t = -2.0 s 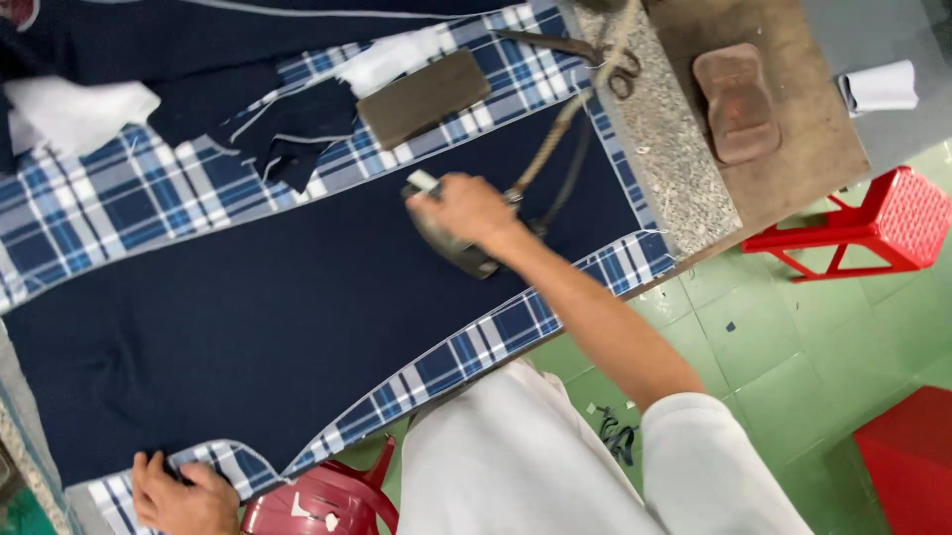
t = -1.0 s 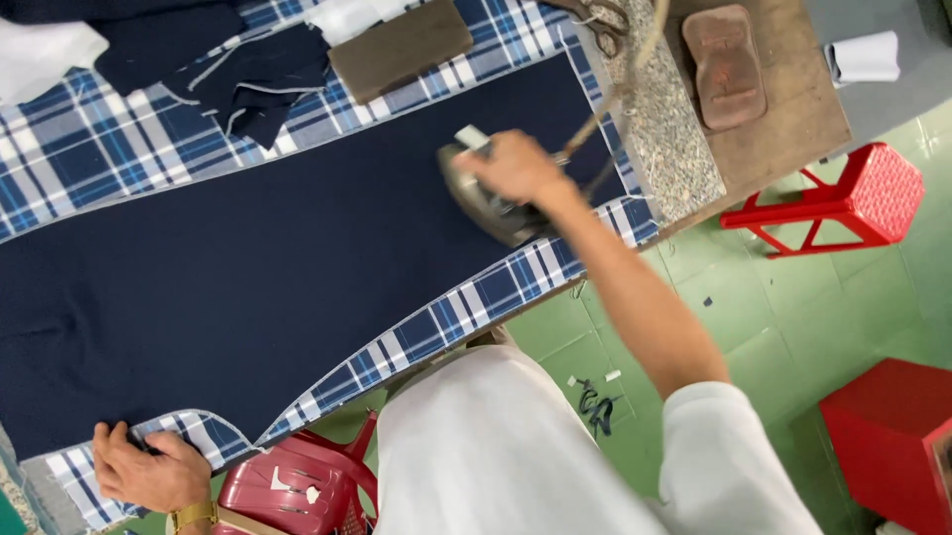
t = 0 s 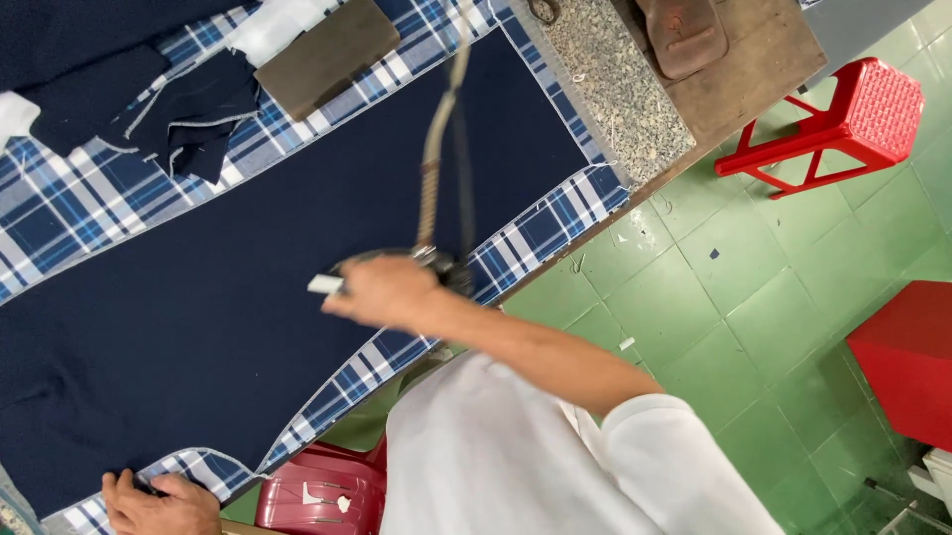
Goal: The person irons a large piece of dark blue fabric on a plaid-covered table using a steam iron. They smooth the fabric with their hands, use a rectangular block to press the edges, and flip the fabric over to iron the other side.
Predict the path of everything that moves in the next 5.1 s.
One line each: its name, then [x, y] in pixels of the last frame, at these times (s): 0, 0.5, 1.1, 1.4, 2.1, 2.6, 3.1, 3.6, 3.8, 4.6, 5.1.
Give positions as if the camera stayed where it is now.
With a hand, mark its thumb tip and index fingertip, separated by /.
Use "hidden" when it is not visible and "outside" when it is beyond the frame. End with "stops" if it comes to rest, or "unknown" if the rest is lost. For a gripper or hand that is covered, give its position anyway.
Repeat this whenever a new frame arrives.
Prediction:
metal steam iron with black handle: [394, 279] [558, 135] [475, 224] [344, 346] [117, 309] [227, 313] [482, 133] [516, 107] [452, 164] [293, 397] [477, 186]
right hand: [323, 307]/[356, 293] [523, 89]/[546, 106] [434, 195]/[474, 202] [295, 360]/[334, 327] [16, 313]/[77, 295] [153, 321]/[206, 295] [439, 81]/[477, 95] [481, 53]/[517, 84] [409, 131]/[449, 144] [232, 465]/[264, 433] [438, 159]/[471, 167]

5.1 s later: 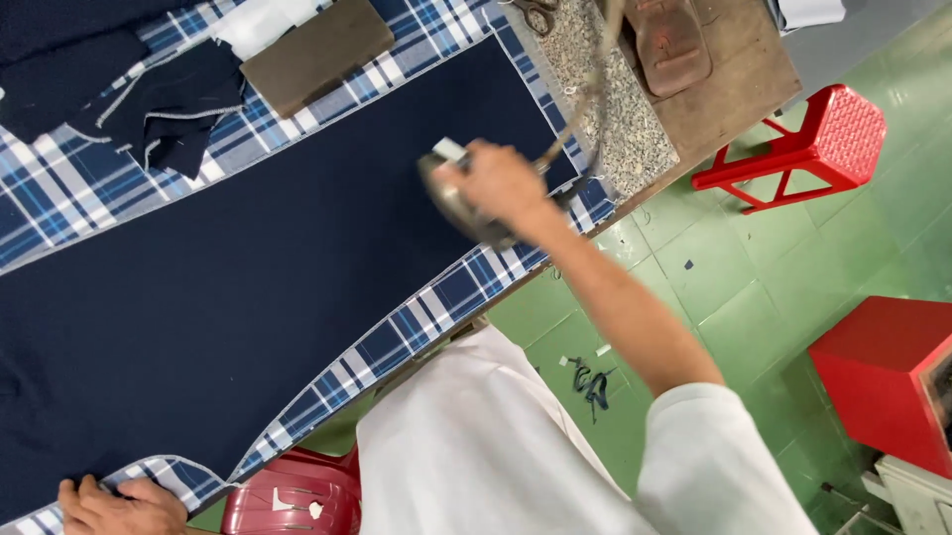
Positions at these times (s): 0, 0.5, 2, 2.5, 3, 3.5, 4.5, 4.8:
metal steam iron with black handle: [473, 196] [549, 143] [295, 232] [505, 137] [536, 124] [538, 126] [563, 146] [585, 155]
left hand: [119, 490]/[92, 480] [115, 493]/[82, 486] [212, 363]/[152, 357] [355, 259]/[307, 230] [359, 256]/[311, 227] stops
right hand: [436, 168]/[467, 177] [514, 91]/[544, 112] [211, 222]/[267, 192] [462, 96]/[496, 116] [498, 81]/[531, 104] [500, 96]/[522, 106] [531, 131]/[541, 130] [556, 137]/[568, 143]

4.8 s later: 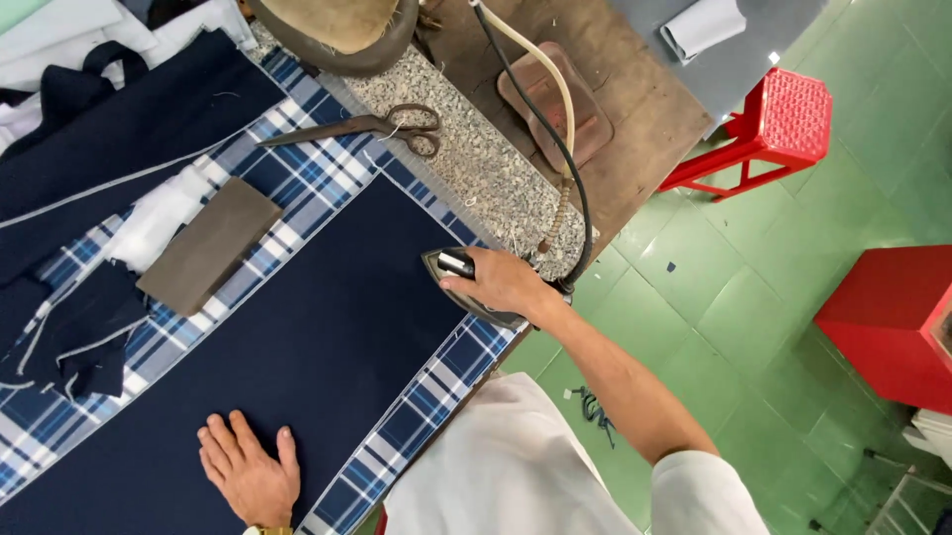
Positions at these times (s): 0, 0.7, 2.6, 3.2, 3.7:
metal steam iron with black handle: [479, 287] [565, 204] [553, 98] [571, 97] [406, 359]
left hand: [283, 429]/[233, 415] [307, 407]/[266, 404] [406, 349]/[363, 331] [342, 509]/[306, 527] outside
right hand: [443, 284]/[463, 273] [527, 198]/[547, 201] [555, 81]/[557, 26] [549, 70]/[579, 68] [390, 379]/[400, 343]

